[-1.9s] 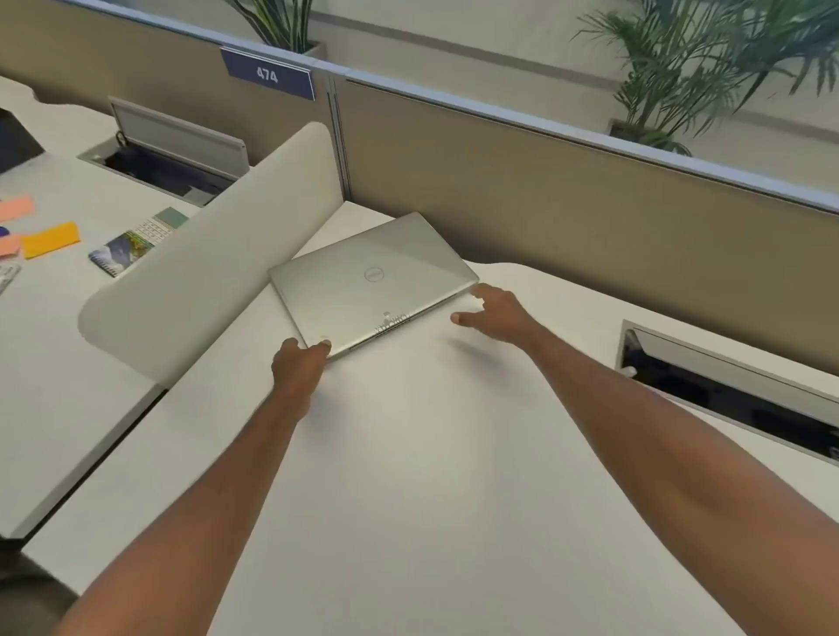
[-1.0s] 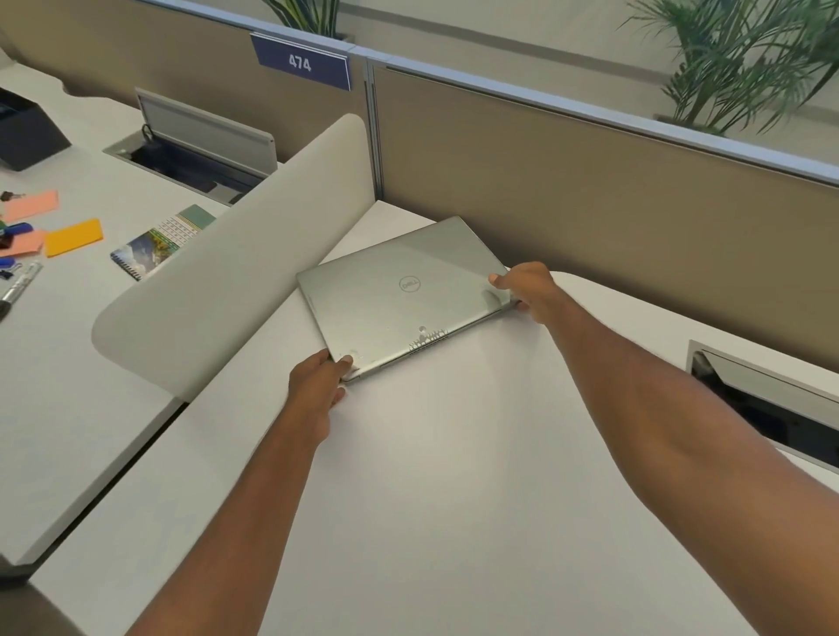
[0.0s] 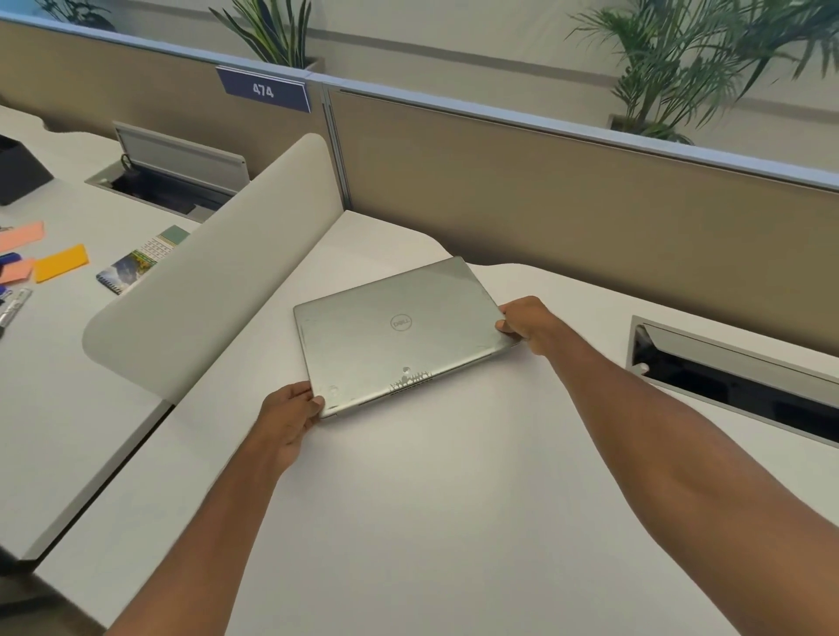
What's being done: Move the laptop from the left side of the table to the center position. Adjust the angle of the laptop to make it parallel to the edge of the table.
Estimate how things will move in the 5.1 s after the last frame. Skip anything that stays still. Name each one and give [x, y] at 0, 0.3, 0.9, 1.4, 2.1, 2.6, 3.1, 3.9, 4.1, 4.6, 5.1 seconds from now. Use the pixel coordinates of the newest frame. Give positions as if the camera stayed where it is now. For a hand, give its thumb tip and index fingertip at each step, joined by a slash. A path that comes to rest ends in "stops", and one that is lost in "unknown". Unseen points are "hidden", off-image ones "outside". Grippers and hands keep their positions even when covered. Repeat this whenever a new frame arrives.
silver Dell laptop: [401, 325] [413, 333] [466, 361] [543, 417] [712, 552] [760, 618] [759, 625] [762, 631] [759, 629] [768, 635] [753, 625]
left hand: [319, 409]/[319, 393] [327, 423]/[329, 394] [361, 452]/[366, 421] [414, 506]/[421, 468] [544, 619]/[556, 569] outside/[589, 602] outside/[602, 619] outside/[611, 634] [606, 605]/[586, 599] [782, 558]/[738, 488] [786, 553]/[741, 511]
right hand: [504, 332]/[496, 327] [517, 342]/[508, 332] [588, 379]/[577, 360] [693, 467]/[674, 436] outside outside outside outside outside outside outside

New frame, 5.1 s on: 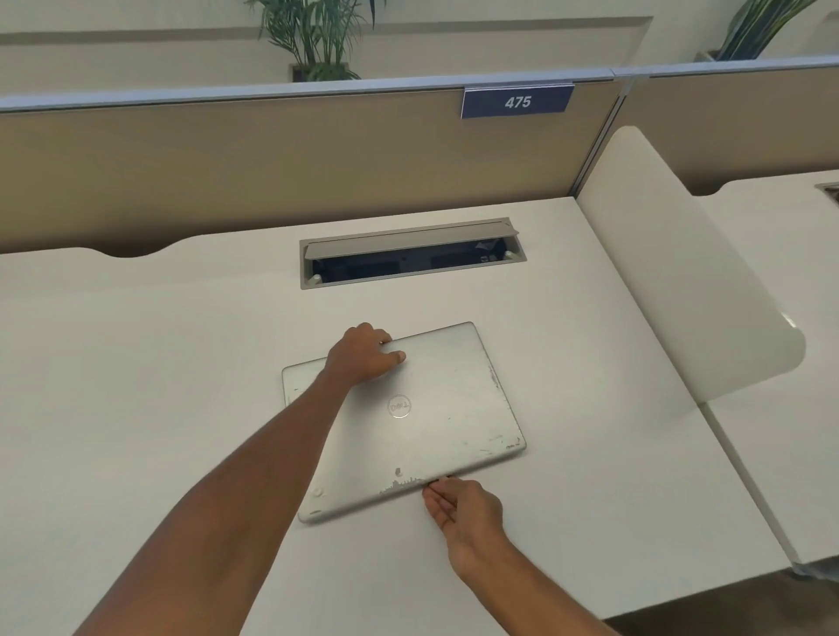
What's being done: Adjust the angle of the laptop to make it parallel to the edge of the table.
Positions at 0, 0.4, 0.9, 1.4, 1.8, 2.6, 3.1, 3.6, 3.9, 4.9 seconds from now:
silver Dell laptop: [400, 409] [402, 411] [402, 412] [404, 403] [402, 405] [402, 407] [403, 407] [410, 406] [419, 407] [420, 408]
left hand: [402, 353]/[387, 342] [386, 359]/[380, 351] [341, 394]/[332, 387] [336, 427]/[323, 433] [329, 430]/[316, 437] [381, 329]/[380, 305] [397, 323]/[394, 314] [346, 331]/[358, 326] [322, 355]/[338, 359] [303, 443]/[307, 435]
right hand: [433, 493]/[432, 486] [451, 472]/[451, 475] [474, 424]/[475, 433] [468, 374]/[475, 385] [473, 383]/[474, 389] [419, 536]/[414, 534] [428, 514]/[423, 517] [476, 494]/[474, 494] [502, 463]/[504, 463] [504, 386]/[513, 394]

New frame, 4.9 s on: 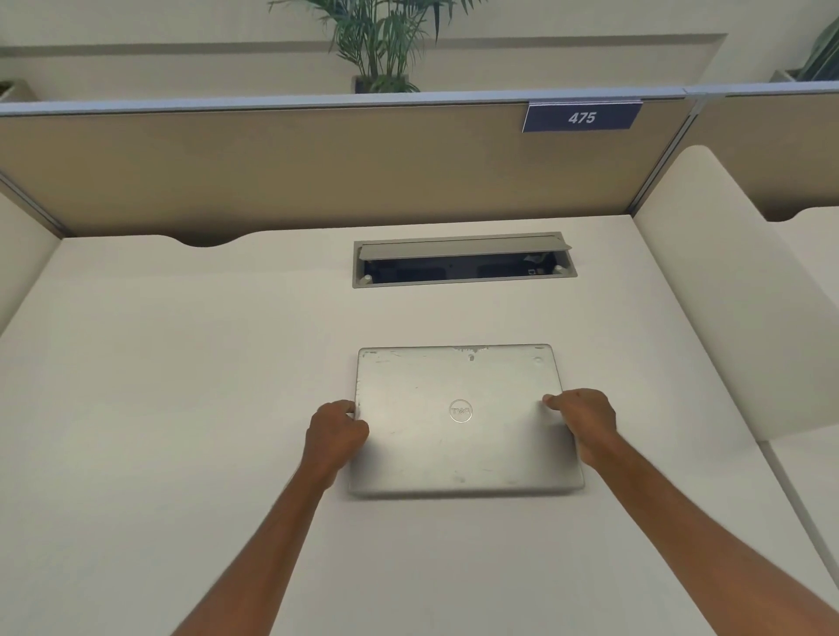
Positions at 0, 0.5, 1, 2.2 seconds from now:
left hand: [347, 434]/[351, 427] [400, 489]/[362, 443] [396, 506]/[355, 432] [394, 499]/[343, 432]
right hand: [546, 401]/[555, 409] [532, 469]/[563, 407] [524, 509]/[566, 409] [519, 498]/[564, 409]

